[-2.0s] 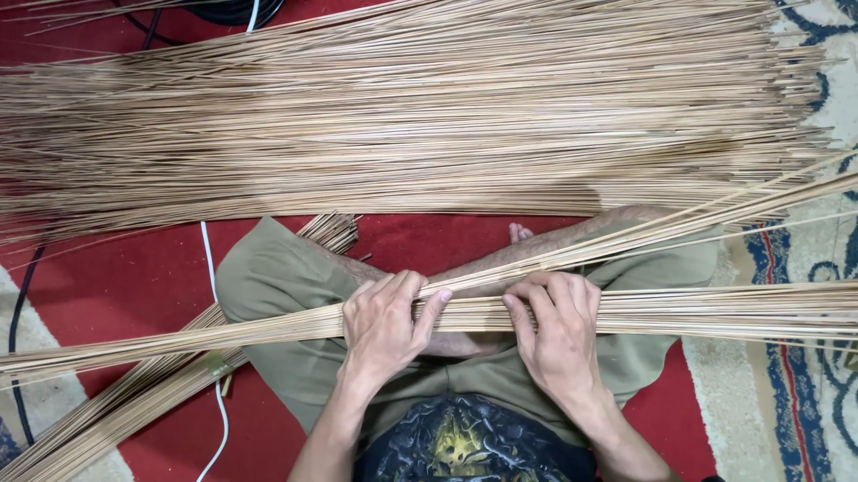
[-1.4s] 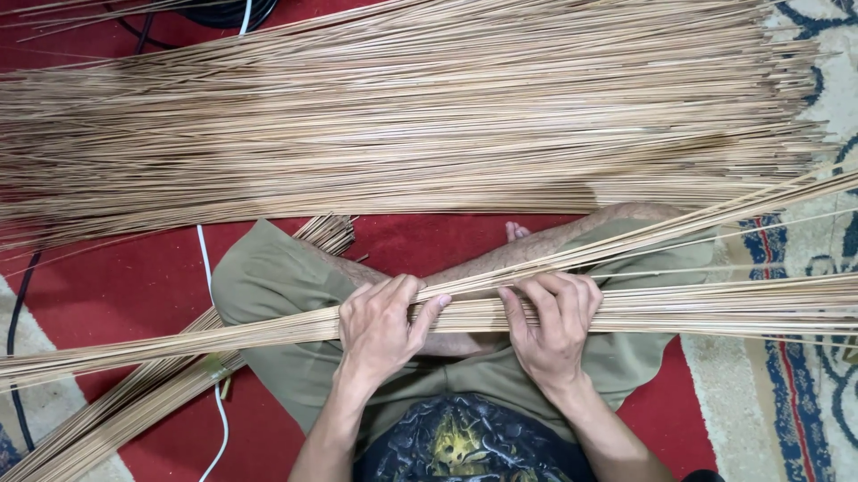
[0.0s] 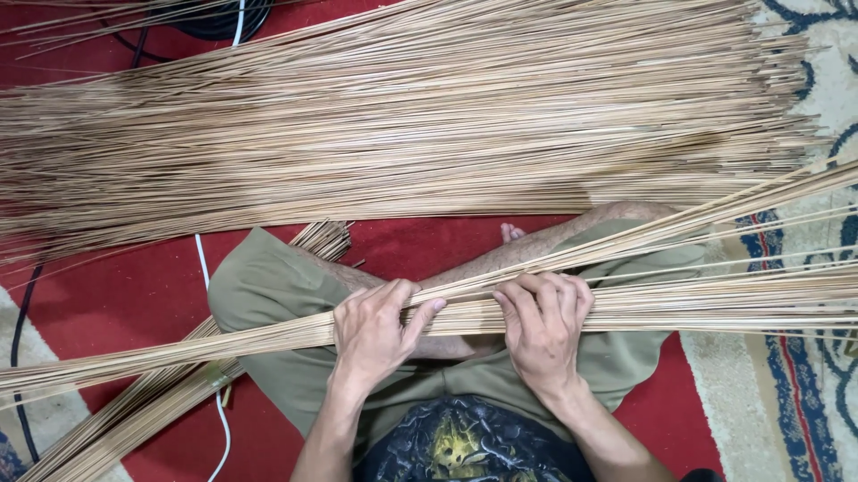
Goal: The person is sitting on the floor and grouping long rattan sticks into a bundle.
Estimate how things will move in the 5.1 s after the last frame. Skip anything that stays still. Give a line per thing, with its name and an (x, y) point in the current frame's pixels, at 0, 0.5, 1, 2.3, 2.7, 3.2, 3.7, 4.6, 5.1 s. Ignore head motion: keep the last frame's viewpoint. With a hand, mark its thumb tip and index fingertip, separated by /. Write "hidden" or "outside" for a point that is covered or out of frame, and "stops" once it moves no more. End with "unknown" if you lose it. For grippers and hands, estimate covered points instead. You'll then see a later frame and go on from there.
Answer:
left hand: (433, 306)/(412, 302) (432, 298)/(412, 302) (435, 295)/(409, 309) (434, 292)/(411, 301) (439, 296)/(411, 300) (434, 292)/(409, 299) (447, 299)/(416, 303) (465, 303)/(433, 301) (471, 306)/(433, 291)
right hand: (494, 289)/(500, 287) (498, 303)/(500, 297) (500, 302)/(505, 293) (499, 304)/(500, 297) (497, 294)/(501, 283) (498, 305)/(503, 298) (508, 313)/(510, 304) (522, 300)/(533, 296) (517, 311)/(520, 303)

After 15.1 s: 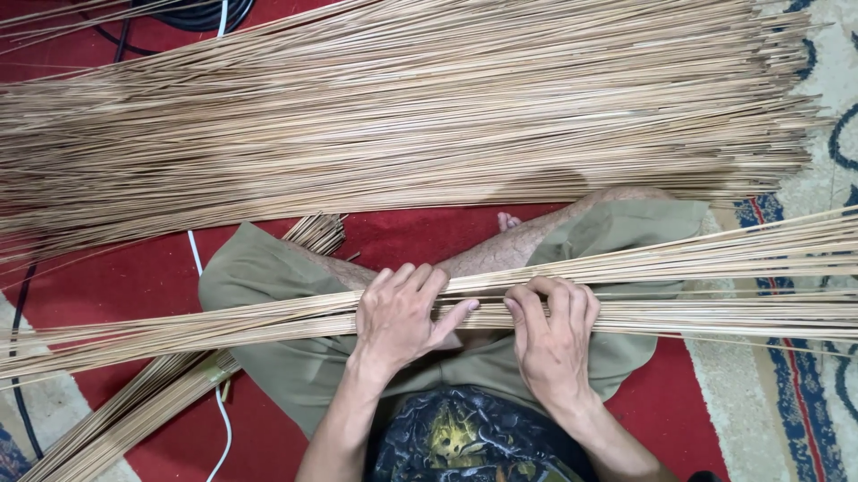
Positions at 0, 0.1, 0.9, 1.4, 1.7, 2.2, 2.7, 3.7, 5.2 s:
left hand: (478, 297)/(438, 281) (475, 291)/(437, 282) (483, 309)/(439, 280) (476, 290)/(433, 286) (474, 289)/(433, 283) (479, 303)/(435, 283) (480, 304)/(436, 280) (482, 310)/(435, 279) (488, 314)/(437, 283)
right hand: (507, 300)/(512, 286) (507, 296)/(515, 285) (503, 312)/(504, 298) (504, 302)/(511, 291) (501, 316)/(504, 299) (505, 312)/(505, 296) (510, 307)/(508, 287) (504, 312)/(502, 300) (502, 317)/(504, 299)

